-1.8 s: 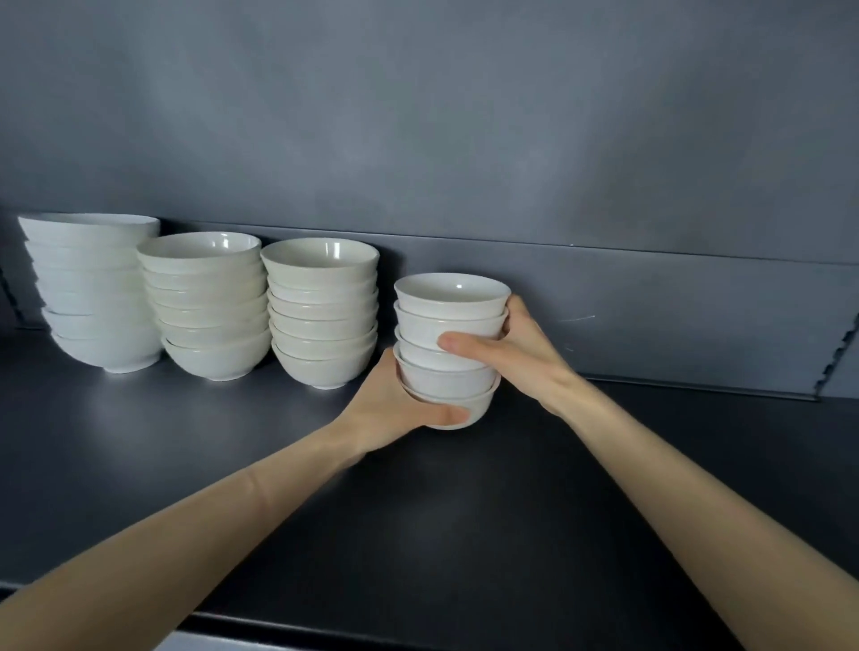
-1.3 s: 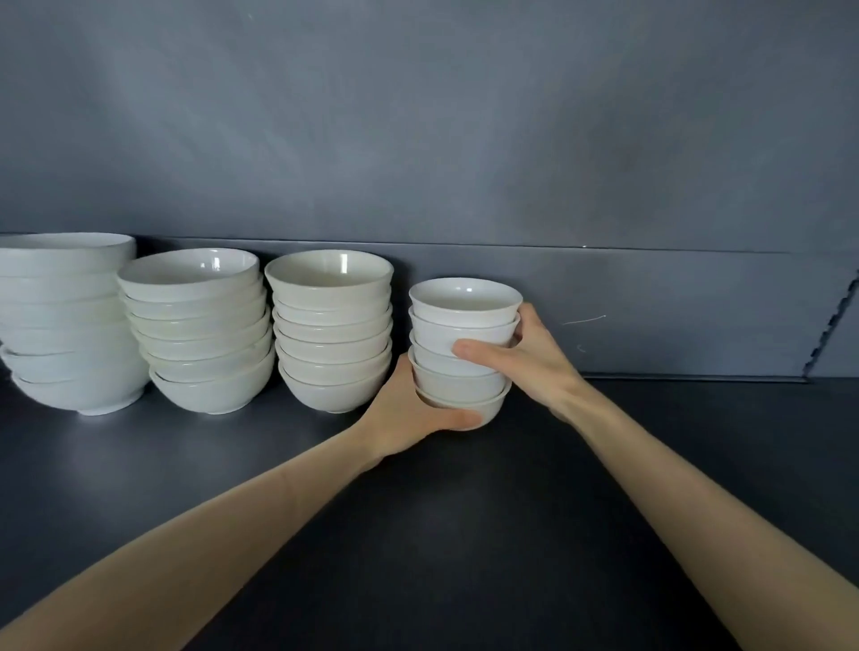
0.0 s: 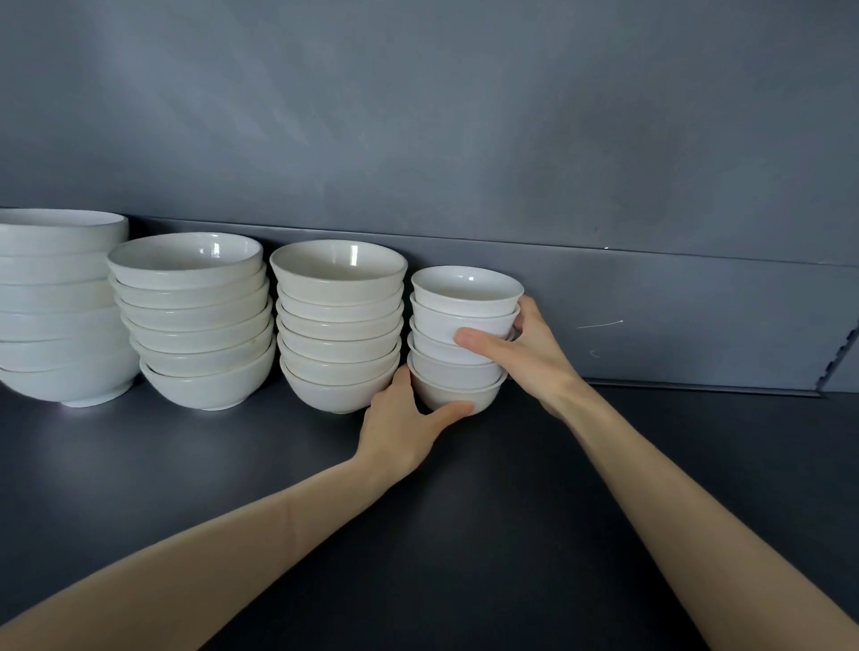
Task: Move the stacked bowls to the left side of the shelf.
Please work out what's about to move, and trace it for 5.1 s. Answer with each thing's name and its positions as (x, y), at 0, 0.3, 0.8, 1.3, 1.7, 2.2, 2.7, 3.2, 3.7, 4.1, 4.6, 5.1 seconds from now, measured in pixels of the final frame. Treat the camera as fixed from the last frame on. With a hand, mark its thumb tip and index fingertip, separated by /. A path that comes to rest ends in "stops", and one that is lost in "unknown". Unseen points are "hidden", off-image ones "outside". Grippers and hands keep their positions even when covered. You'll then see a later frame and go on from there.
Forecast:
left hand: (470, 398)/(429, 362) (470, 398)/(429, 358) (473, 398)/(429, 350) (473, 400)/(428, 351) (453, 414)/(428, 402) (650, 390)/(626, 331) outside outside outside outside outside outside
right hand: (457, 337)/(489, 292) (462, 338)/(488, 291) (464, 338)/(492, 291) (465, 339)/(493, 291) (497, 337)/(517, 306) (745, 383)/(757, 342) outside outside outside outside outside outside

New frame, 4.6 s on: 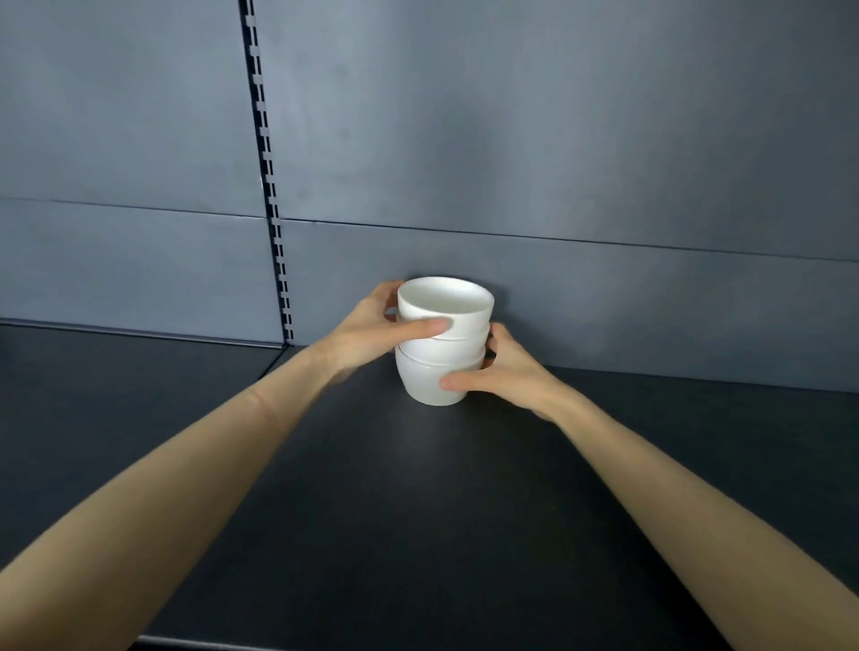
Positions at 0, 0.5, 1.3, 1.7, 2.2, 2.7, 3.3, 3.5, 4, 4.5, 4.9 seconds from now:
stack of three deep white bowls: (443, 341) (443, 339) (245, 329) outside outside outside outside outside outside outside outside
left hand: (449, 325)/(423, 287) (448, 328)/(432, 290) (209, 304)/(218, 251) outside outside outside outside outside outside outside outside
right hand: (440, 384)/(465, 324) (442, 387)/(444, 325) (240, 391)/(250, 308) outside outside outside outside outside outside outside outside

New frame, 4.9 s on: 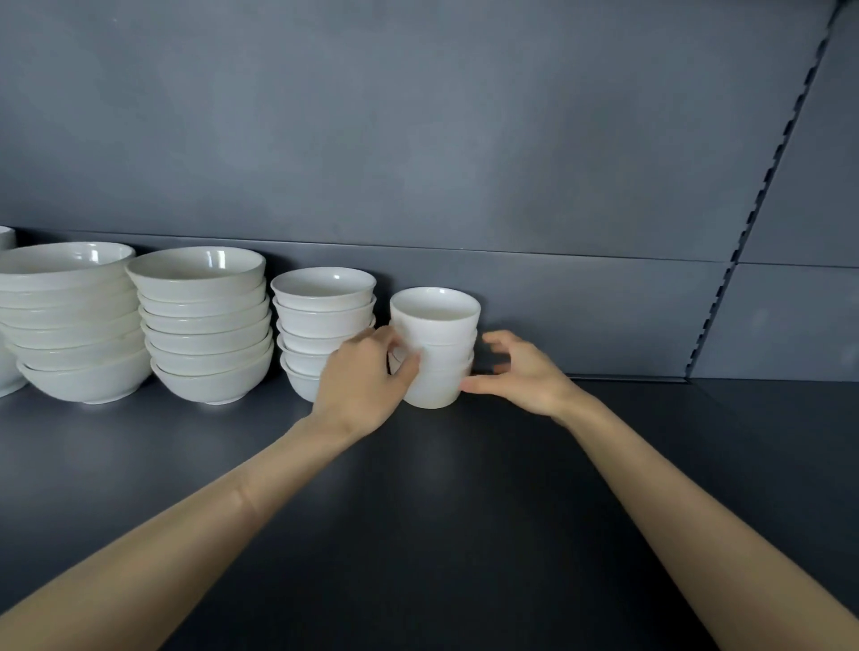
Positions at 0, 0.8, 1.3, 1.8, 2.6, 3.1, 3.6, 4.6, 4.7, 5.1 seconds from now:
left hand: (418, 353)/(402, 348) outside outside outside outside outside outside outside outside outside
right hand: (459, 385)/(479, 338) outside unknown

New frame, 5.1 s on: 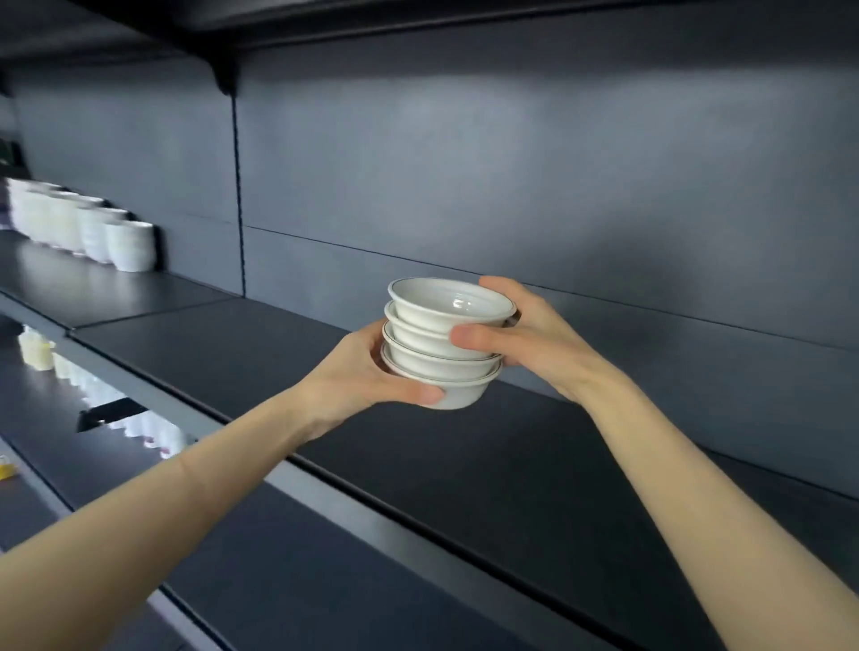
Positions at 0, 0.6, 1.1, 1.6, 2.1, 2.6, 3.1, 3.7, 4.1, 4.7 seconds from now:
stack of four shallow white bowls: (446, 342) outside outside outside (47, 231) (98, 252) (125, 259) (149, 255) (154, 255) (159, 257)
left hand: (439, 401)/(439, 336) outside/(12, 265) outside outside (20, 250)/(49, 230) (72, 267)/(95, 248) (91, 269)/(118, 256) (128, 268)/(140, 263) (135, 267)/(142, 263) (137, 267)/(148, 263)
right hand: (448, 335)/(458, 294) outside/(13, 214) outside outside (11, 220)/(47, 210) (78, 243)/(89, 228) (98, 250)/(136, 236) (104, 241)/(160, 239) (118, 247)/(160, 238) (134, 251)/(162, 237)

